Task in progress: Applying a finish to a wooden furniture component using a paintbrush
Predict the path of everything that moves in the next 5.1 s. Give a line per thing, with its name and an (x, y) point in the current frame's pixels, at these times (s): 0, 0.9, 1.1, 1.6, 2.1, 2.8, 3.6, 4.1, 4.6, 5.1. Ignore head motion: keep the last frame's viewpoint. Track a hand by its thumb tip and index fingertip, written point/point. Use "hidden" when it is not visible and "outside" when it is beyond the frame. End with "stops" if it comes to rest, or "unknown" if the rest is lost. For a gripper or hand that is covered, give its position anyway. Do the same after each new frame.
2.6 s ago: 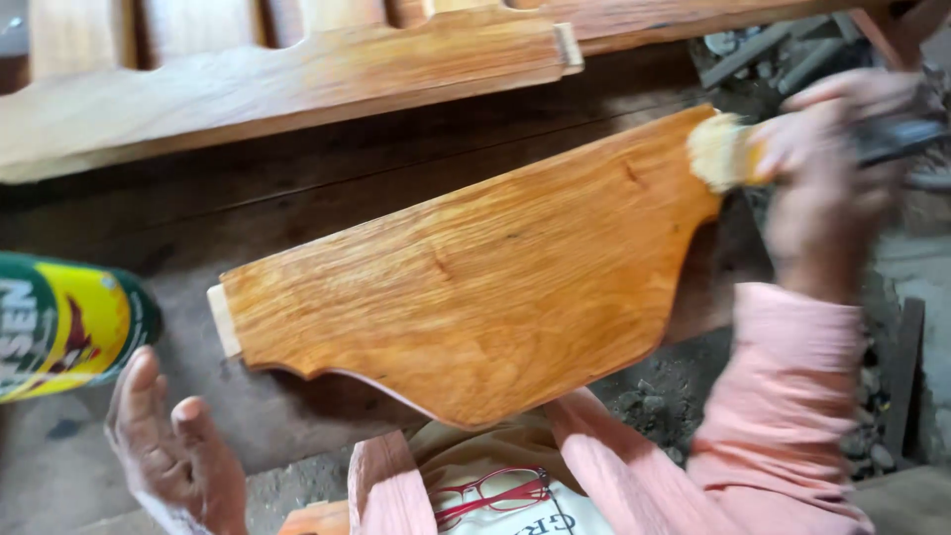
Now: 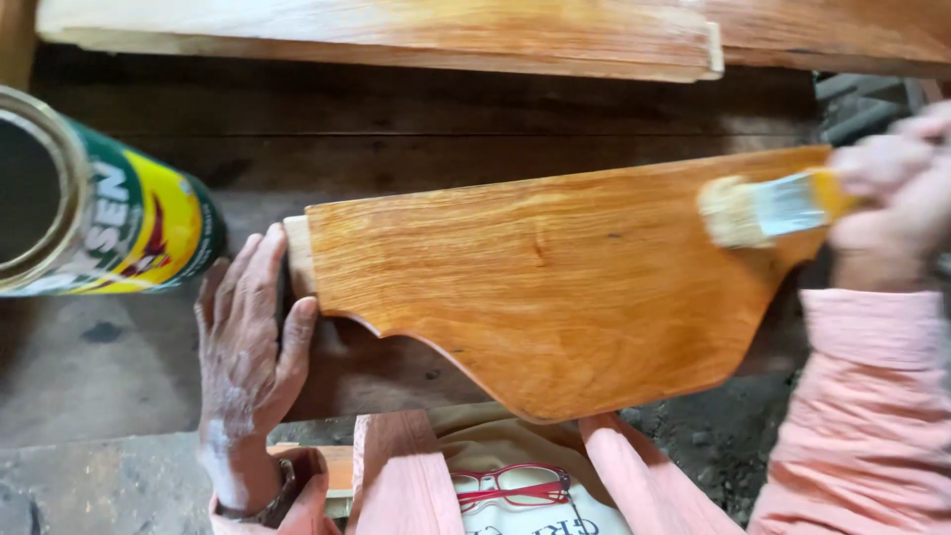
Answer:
yellow-handled paintbrush: (825, 195) (245, 232) (306, 200) (277, 180) (361, 207) (202, 291) (246, 254) (536, 232) (325, 192) (577, 207)
left hand: (306, 301)/(278, 236) (348, 319)/(276, 229) (347, 317)/(269, 227) (352, 317)/(267, 223) (356, 319)/(265, 219) (344, 327)/(264, 218) (354, 326)/(263, 207) (360, 328)/(275, 211) (357, 330)/(272, 211) (363, 327)/(282, 212)
right hand: (937, 140)/(916, 171) (177, 208)/(248, 241) (273, 52)/(325, 127) (165, 48)/(272, 128) (414, 133)/(423, 192) (131, 277)/(261, 291) (188, 237)/(298, 253) (526, 171)/(588, 202) (268, 133)/(347, 181) (611, 202)/(630, 196)

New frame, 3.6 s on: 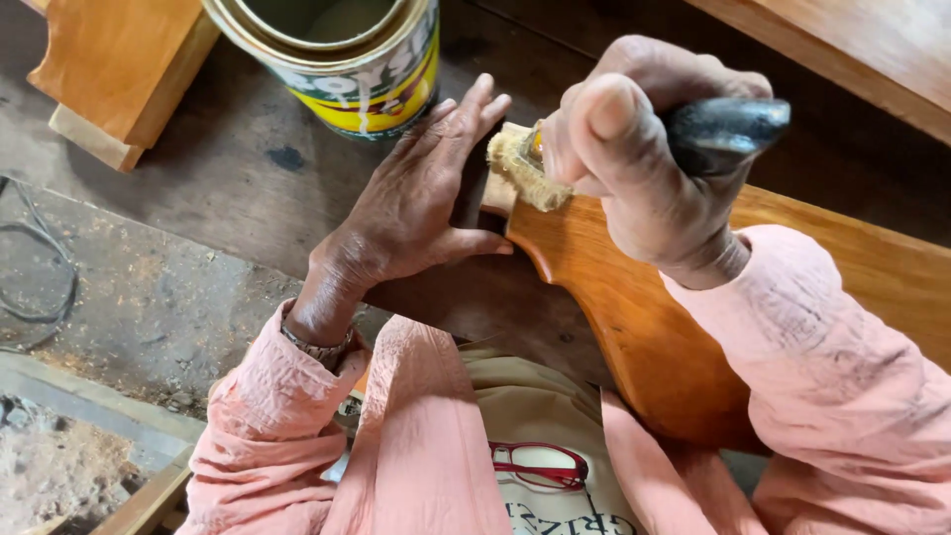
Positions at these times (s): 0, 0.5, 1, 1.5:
yellow-handled paintbrush: (602, 149) (821, 252) (664, 114) (843, 241)
right hand: (615, 106)/(614, 168) (885, 185)/(899, 246) (681, 23)/(674, 113) (905, 254)/(924, 256)

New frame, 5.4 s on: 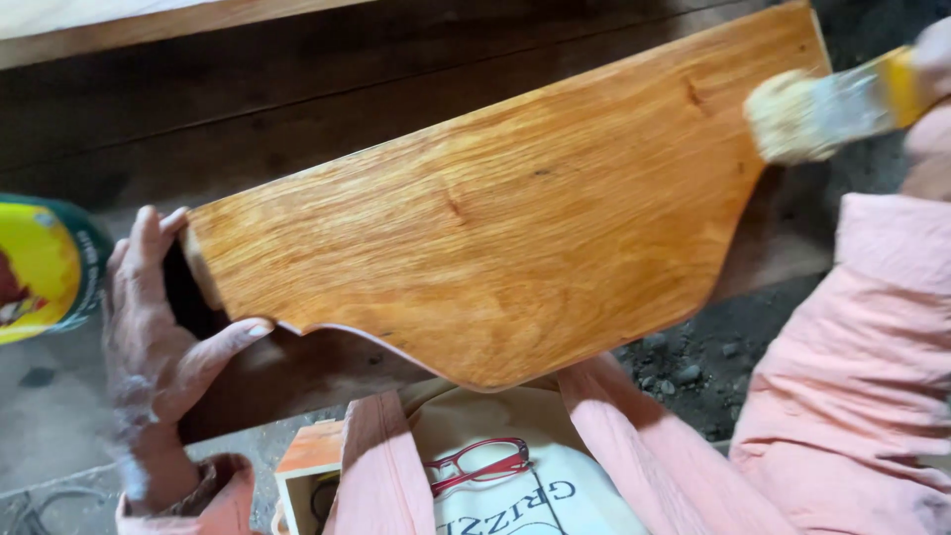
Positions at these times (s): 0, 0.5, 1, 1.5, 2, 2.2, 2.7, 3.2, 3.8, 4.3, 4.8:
yellow-handled paintbrush: hidden (604, 340) (492, 438) (216, 442) (216, 431) (204, 414) outside outside (17, 429) outside (499, 315)
left hand: (264, 326)/(154, 211) (278, 327)/(159, 216) (263, 335)/(146, 226) (259, 334)/(138, 239) (245, 329)/(114, 249) (251, 328)/(118, 249) (252, 332)/(134, 249) (257, 330)/(140, 246) (252, 331)/(135, 241) (248, 338)/(166, 250) (285, 344)/(168, 220)

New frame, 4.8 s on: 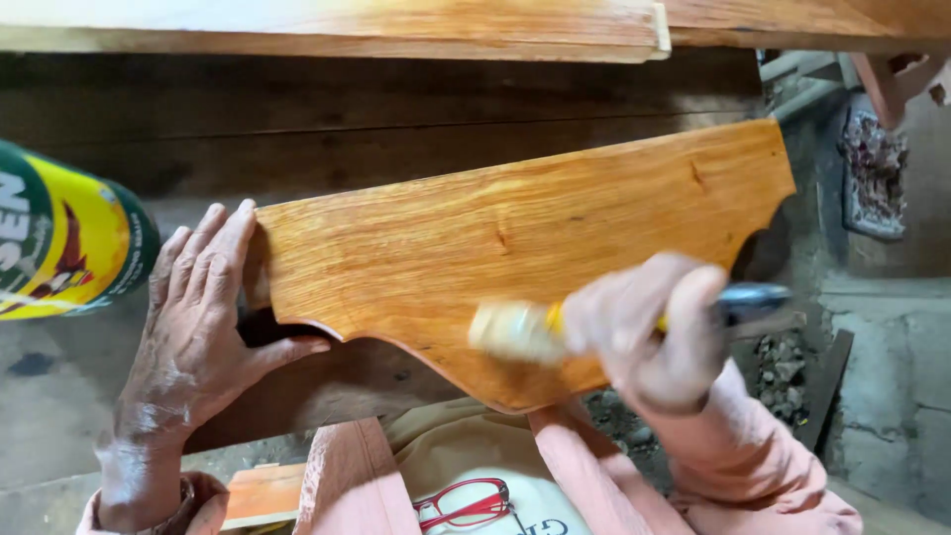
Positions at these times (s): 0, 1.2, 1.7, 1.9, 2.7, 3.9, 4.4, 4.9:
yellow-handled paintbrush: (580, 321) (767, 304) (803, 240) (671, 347) (663, 188) (492, 220) (505, 224) (808, 144)
left hand: (323, 349)/(246, 214) (337, 355)/(245, 229) (365, 365)/(246, 235) (362, 347)/(237, 235) (350, 360)/(231, 256) (533, 258)/(525, 233) (540, 264)/(541, 247) (779, 176)/(792, 171)
right hand: (715, 267)/(642, 324) outside/(860, 306) (936, 288)/(846, 282) (839, 347)/(737, 382) (606, 185)/(615, 214) (860, 222)/(831, 205) (881, 228)/(835, 222) (882, 221)/(838, 216)

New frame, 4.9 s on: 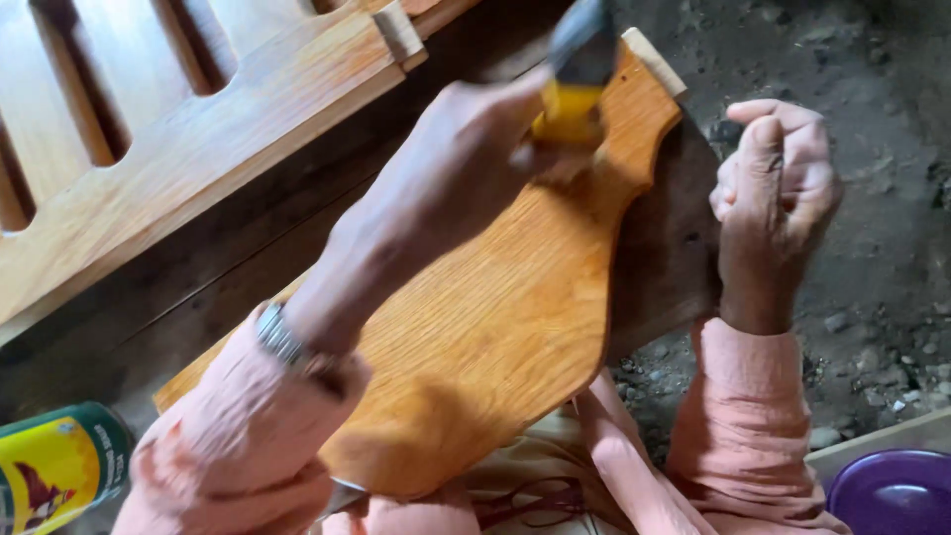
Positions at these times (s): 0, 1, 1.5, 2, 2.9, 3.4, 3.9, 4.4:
yellow-handled paintbrush: (569, 107) (678, 105) (731, 104) (691, 20) (674, 46) (447, 244) (575, 212) (603, 220)
right hand: (773, 123)/(740, 124) (777, 127)/(733, 128) (779, 146)/(745, 124) (782, 119)/(735, 124) (774, 123)/(722, 140) stops

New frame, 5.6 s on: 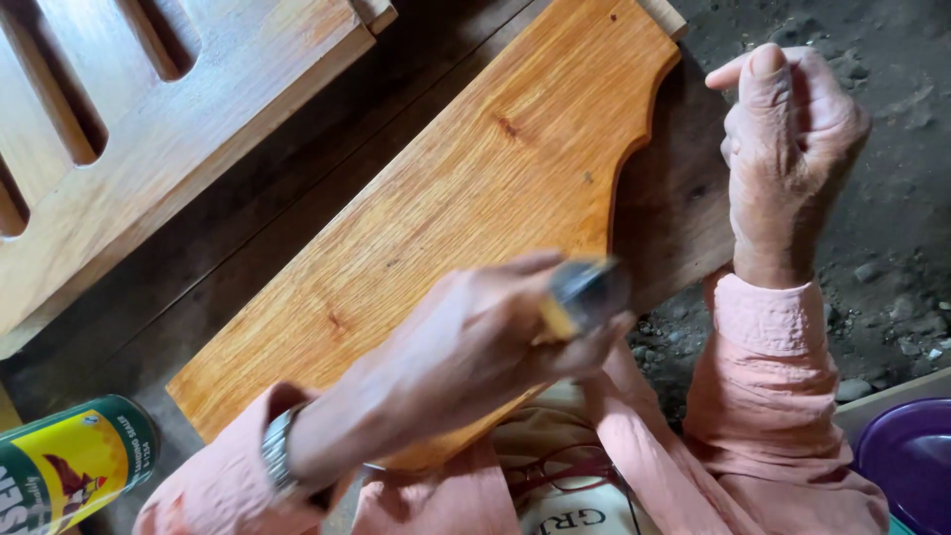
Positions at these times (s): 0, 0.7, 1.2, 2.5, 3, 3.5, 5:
yellow-handled paintbrush: (562, 312) (423, 419) (613, 71) (508, 7) (261, 229) outside (219, 443)
left hand: (620, 335)/(589, 335) (487, 431)/(478, 438) (668, 86)/(633, 91) (559, 14)/(513, 64) (345, 229)/(351, 271) outside (177, 424)/(249, 415)
right hand: (769, 51)/(720, 95) (763, 54)/(711, 102) (773, 43)/(721, 89) (772, 44)/(719, 91) (763, 55)/(710, 100) (765, 49)/(717, 97) (647, 2)/(613, 16)

